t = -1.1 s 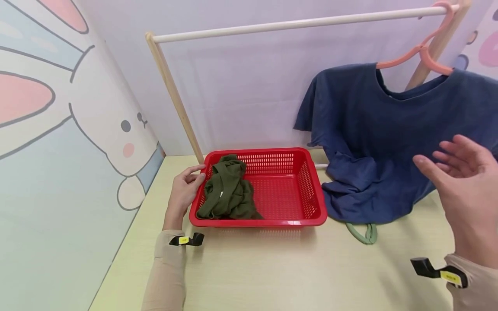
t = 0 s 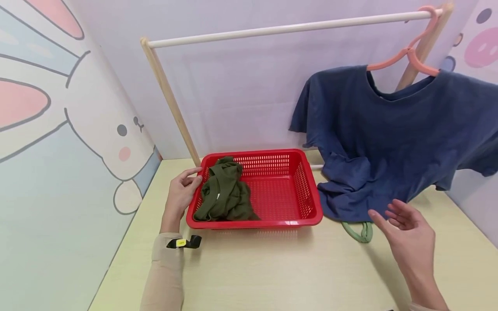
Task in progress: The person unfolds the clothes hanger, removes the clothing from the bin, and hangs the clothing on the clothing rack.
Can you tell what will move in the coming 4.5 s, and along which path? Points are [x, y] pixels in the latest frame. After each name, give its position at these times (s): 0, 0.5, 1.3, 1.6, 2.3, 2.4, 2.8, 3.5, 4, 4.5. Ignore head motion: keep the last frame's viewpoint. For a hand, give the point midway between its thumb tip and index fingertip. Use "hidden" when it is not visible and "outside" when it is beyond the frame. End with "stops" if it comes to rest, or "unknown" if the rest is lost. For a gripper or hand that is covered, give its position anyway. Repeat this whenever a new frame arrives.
green folding clothes hanger: [363, 238] [363, 238] [365, 233] [365, 233] [373, 221] [377, 220] [387, 210] [381, 149] [348, 133] [340, 136]
right hand: [387, 210] [367, 221] [363, 231] [363, 231] [371, 223] [376, 222] [391, 212] [385, 150] [354, 132] [345, 137]

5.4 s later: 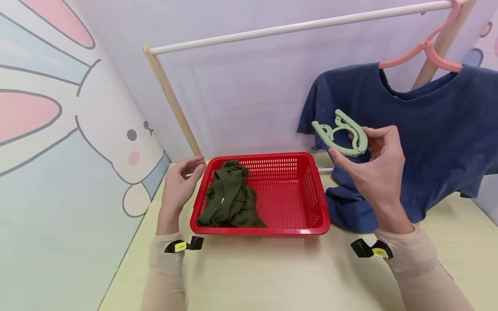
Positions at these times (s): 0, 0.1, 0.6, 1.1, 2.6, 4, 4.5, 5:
green folding clothes hanger: [345, 138] [344, 138] [336, 142] [323, 147] [309, 176] [297, 170] [289, 167] [285, 167]
left hand: [203, 162] [209, 158] [257, 146] [296, 156] [301, 160] [276, 150] [269, 147] [265, 145]
right hand: [352, 140] [350, 141] [343, 146] [331, 154] [325, 154] [339, 150] [335, 161] [333, 168]

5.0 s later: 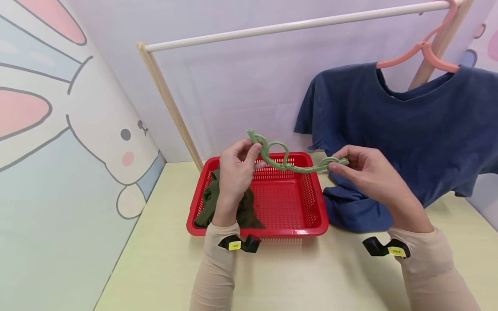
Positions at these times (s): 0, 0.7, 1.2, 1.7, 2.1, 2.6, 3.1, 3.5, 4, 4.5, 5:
green folding clothes hanger: [284, 167] [285, 167] [285, 166] [287, 163] [285, 167] [276, 167] [269, 168] [268, 168] [269, 169] [268, 169] [269, 164]
left hand: [264, 145] [265, 146] [263, 145] [262, 144] [264, 144] [256, 143] [247, 140] [247, 141] [252, 142] [250, 141] [248, 140]
right hand: [332, 168] [326, 173] [325, 169] [328, 162] [329, 158] [336, 155] [338, 165] [341, 173] [341, 171] [350, 153] [356, 146]

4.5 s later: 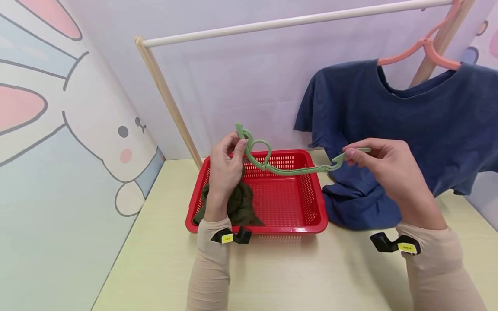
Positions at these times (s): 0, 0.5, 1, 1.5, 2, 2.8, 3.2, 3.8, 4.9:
green folding clothes hanger: [267, 167] [268, 162] [266, 161] [271, 161] [279, 151] [285, 138] stops
left hand: [249, 139] [247, 137] [245, 136] [248, 139] [245, 140] [249, 150] [255, 154] [255, 156] [256, 149]
right hand: [350, 151] [356, 145] [344, 160] [345, 165] [356, 157] [363, 152] stops

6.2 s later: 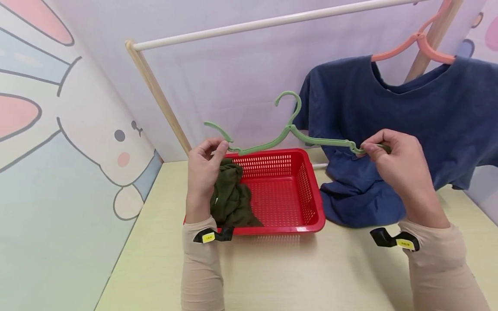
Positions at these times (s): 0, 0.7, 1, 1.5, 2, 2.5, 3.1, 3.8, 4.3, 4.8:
green folding clothes hanger: [290, 127] [297, 124] [298, 125] [298, 125] [297, 122] [293, 123] [304, 134] [332, 156] [335, 157] [348, 149]
left hand: [228, 143] [226, 157] [229, 162] [239, 166] [240, 161] [237, 158] [244, 161] [269, 166] [271, 165] [247, 152]
right hand: [368, 144] [376, 143] [377, 142] [379, 141] [376, 141] [371, 138] [366, 130] [336, 156] [339, 157] [353, 150]

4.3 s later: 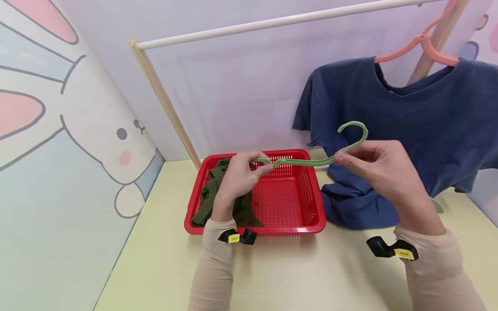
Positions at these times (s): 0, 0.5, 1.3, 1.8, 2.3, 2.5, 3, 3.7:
green folding clothes hanger: [337, 158] [350, 150] [351, 149] [350, 150] [350, 149] [349, 150] [350, 149] hidden
olive green garment: [215, 196] [215, 196] [215, 196] [215, 196] [227, 198] [227, 198] [229, 198] hidden
left hand: [272, 166] [249, 152] [207, 205] [201, 221] [205, 219] [207, 201] [223, 168] unknown
right hand: [341, 158] [355, 151] stops

